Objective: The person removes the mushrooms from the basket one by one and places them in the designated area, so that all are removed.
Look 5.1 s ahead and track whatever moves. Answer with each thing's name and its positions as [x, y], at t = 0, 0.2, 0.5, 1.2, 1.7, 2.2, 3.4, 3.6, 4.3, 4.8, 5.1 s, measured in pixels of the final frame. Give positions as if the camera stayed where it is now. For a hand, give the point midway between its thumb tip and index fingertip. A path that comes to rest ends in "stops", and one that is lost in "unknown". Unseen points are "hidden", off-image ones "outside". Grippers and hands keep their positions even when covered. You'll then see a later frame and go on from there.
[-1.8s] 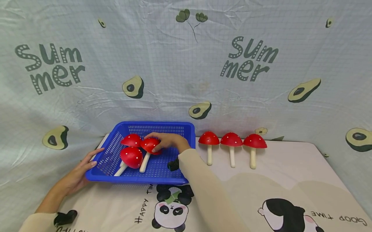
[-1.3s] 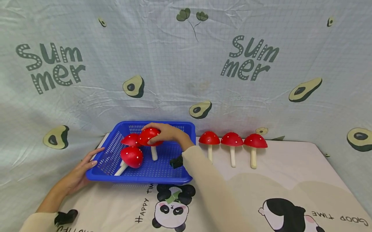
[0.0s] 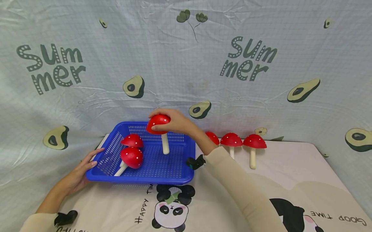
red-capped toy mushroom: [160, 128] [164, 127] [168, 128] [184, 130] [191, 132] [198, 134] [213, 142] [214, 143] [215, 147] [215, 155] [213, 162]
right hand: [149, 123] [153, 122] [158, 123] [173, 123] [181, 125] [188, 128] [205, 135] [205, 136] [207, 142] [206, 149] [203, 157]

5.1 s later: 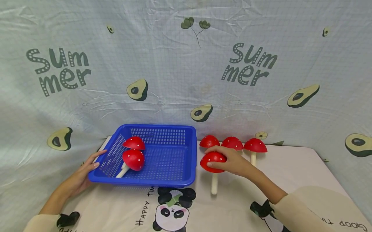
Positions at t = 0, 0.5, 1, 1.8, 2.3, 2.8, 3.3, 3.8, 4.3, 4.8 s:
red-capped toy mushroom: [214, 165] [213, 169] [212, 170] [211, 170] [210, 171] [213, 172] [215, 173] [214, 174] [219, 175] [212, 175]
right hand: [204, 160] [203, 162] [203, 163] [201, 164] [201, 165] [204, 166] [207, 167] [207, 168] [214, 169] [206, 170]

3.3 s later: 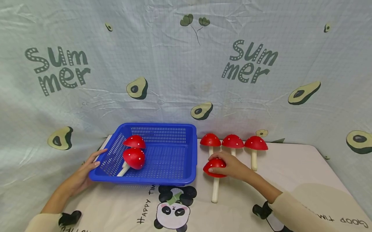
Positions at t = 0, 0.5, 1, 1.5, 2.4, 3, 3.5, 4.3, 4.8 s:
red-capped toy mushroom: [216, 171] [215, 172] [219, 172] [213, 172] [213, 172] [208, 171] [208, 171] [209, 175] [209, 175]
right hand: [208, 165] [207, 166] [215, 167] [207, 168] [209, 167] [204, 164] [205, 164] [206, 158] [203, 153]

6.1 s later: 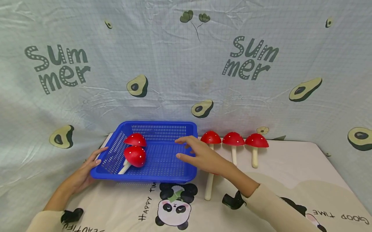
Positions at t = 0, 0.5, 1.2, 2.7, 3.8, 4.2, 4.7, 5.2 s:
red-capped toy mushroom: [134, 158] [134, 158] [134, 158] [134, 158] [134, 157] [137, 156] [147, 146] [154, 142]
right hand: [174, 149] [162, 146] [149, 145] [133, 150] [131, 156] [135, 156] [141, 144] [143, 141]

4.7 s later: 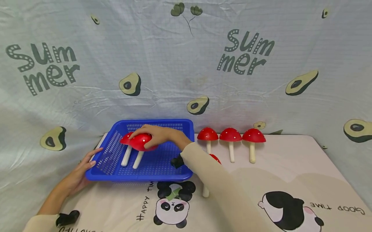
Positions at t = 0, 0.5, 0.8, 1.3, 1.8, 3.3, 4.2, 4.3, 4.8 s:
red-capped toy mushroom: [142, 145] [149, 141] [151, 135] [161, 133] [170, 133] [196, 131] [211, 138] [212, 138] [220, 141]
right hand: [136, 144] [138, 140] [146, 133] [150, 132] [162, 130] [189, 126] [203, 134] [204, 135] [212, 137]

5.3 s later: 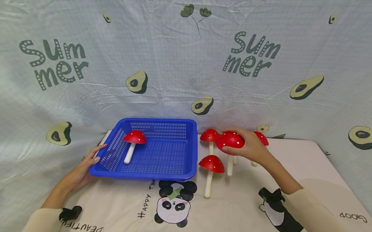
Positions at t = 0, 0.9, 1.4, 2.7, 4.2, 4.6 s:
red-capped toy mushroom: [230, 145] [238, 151] [243, 153] [243, 162] [240, 169] [238, 171]
right hand: [222, 141] [231, 145] [234, 148] [234, 156] [231, 163] [229, 165]

